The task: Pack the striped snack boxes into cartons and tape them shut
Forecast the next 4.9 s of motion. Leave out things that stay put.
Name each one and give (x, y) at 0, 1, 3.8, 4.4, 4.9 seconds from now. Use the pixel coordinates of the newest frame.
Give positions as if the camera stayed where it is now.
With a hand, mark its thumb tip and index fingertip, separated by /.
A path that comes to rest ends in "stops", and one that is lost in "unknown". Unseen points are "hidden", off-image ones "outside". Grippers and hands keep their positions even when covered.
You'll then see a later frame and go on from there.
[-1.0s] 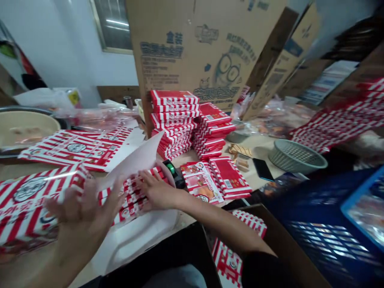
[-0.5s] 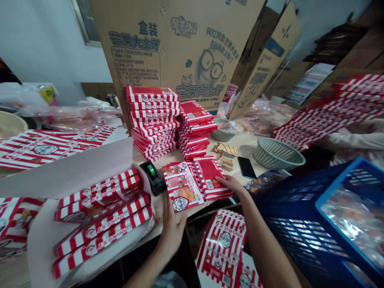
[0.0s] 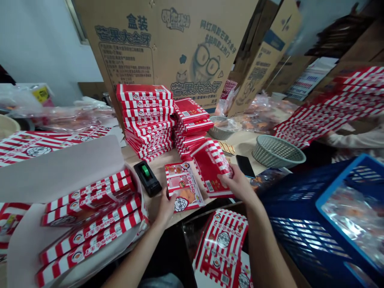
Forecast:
red-and-white striped carton: (87, 220) (87, 220) (87, 220) (45, 284) outside
bunch of striped snack boxes: (213, 166) (225, 174) (182, 184) (147, 170) (90, 148)
left hand: (174, 193)/(169, 186) (173, 192)/(168, 181) (181, 210)/(164, 186) outside (16, 240)/outside
right hand: (214, 176)/(216, 167) (232, 182)/(223, 186) (196, 197)/(178, 171) unknown

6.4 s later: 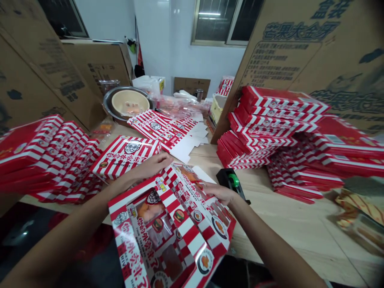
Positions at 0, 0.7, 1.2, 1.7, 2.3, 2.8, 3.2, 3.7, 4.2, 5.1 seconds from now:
red-and-white striped carton: (162, 236) (157, 242) (154, 231) (155, 237) (152, 237) (146, 254) (143, 251) (139, 246) (143, 243) (143, 242)
bunch of striped snack boxes: (201, 204) (202, 205) (188, 193) (188, 192) (189, 198) (193, 210) (195, 212) (197, 215) (188, 216) (207, 224)
left hand: (173, 159)/(169, 165) (177, 178)/(175, 180) (210, 254)/(222, 243) (203, 261)/(216, 246) (173, 241)/(194, 225) (192, 266)/(189, 227) (191, 272)/(194, 238) (182, 264)/(184, 225) (170, 236)/(167, 207) (205, 209)/(214, 206)
right hand: (199, 191)/(189, 185) (193, 193)/(182, 178) (188, 184)/(179, 178) (199, 188)/(183, 179) (195, 194)/(184, 175) (196, 229)/(186, 180) unknown

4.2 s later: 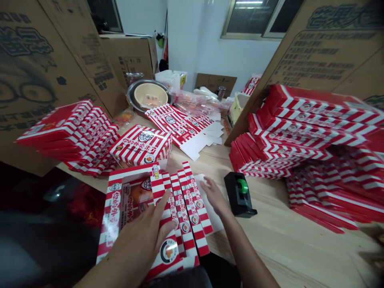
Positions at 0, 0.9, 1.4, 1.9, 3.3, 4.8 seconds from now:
red-and-white striped carton: (141, 220) (141, 219) (138, 226) (135, 232) (136, 227) (141, 225)
bunch of striped snack boxes: (187, 210) (202, 219) (192, 197) (187, 202) (141, 223) hidden
single striped snack box: hidden (219, 197) (219, 197) (219, 197) (219, 197) (242, 200)
left hand: (165, 220)/(167, 194) (203, 205)/(213, 205) unknown

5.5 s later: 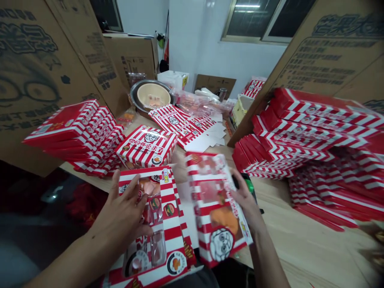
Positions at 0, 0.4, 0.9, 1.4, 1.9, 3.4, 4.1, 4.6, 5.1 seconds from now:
red-and-white striped carton: (150, 226) (154, 222) (153, 222) (154, 224) (153, 226) (145, 230) (140, 236) (142, 235) (205, 189)
single striped snack box: (217, 206) (205, 192) (204, 202) (221, 217) (204, 195) (185, 217) (169, 225) (140, 235) hidden
left hand: (157, 225)/(152, 193) (154, 225)/(150, 196) (151, 233)/(148, 194) (154, 236)/(150, 196) (150, 228)/(148, 198) (132, 200)/(120, 170) (125, 206)/(116, 183) (113, 205)/(109, 192) (170, 236)/(177, 232)
right hand: (233, 187)/(234, 174) (205, 227)/(198, 227) (202, 207)/(209, 189) (230, 191)/(222, 176) (207, 175)/(215, 173) (191, 196)/(193, 177) (176, 216)/(186, 189) (155, 240)/(167, 184) (201, 241)/(179, 214)

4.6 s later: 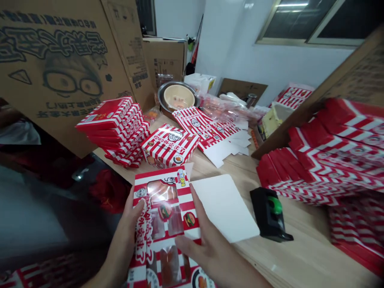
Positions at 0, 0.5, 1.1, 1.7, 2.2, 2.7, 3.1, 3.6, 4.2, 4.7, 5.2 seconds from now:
red-and-white striped carton: (167, 228) (238, 200) (235, 192) (232, 201) (246, 205) (243, 207) (240, 209) (239, 210) (233, 208) (241, 205) (248, 203)
left hand: (143, 194)/(137, 181) (187, 236)/(193, 234) (214, 180)/(214, 170) (224, 172)/(229, 172) (211, 176)/(212, 164) (200, 212)/(209, 202) (192, 217)/(197, 211) (194, 217)/(194, 216) (201, 220)/(203, 221) (211, 220)/(217, 222) (217, 225)/(220, 223)
right hand: (182, 237)/(193, 184) (223, 251)/(202, 217) (246, 197)/(252, 185) (267, 205)/(264, 190) (282, 268)/(271, 239) (271, 248)/(269, 232) (266, 268)/(261, 248) (273, 281)/(266, 263) (305, 241)/(294, 246) (289, 238)/(281, 241) (244, 239)/(233, 250)

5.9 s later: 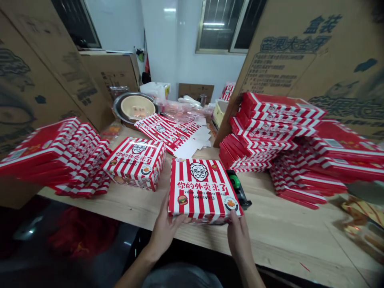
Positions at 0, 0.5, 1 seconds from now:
red-and-white striped carton: (203, 190) (116, 146) (117, 142)
right hand: (235, 212)/(232, 197) (128, 202)/(154, 157) (171, 155)/(172, 147)

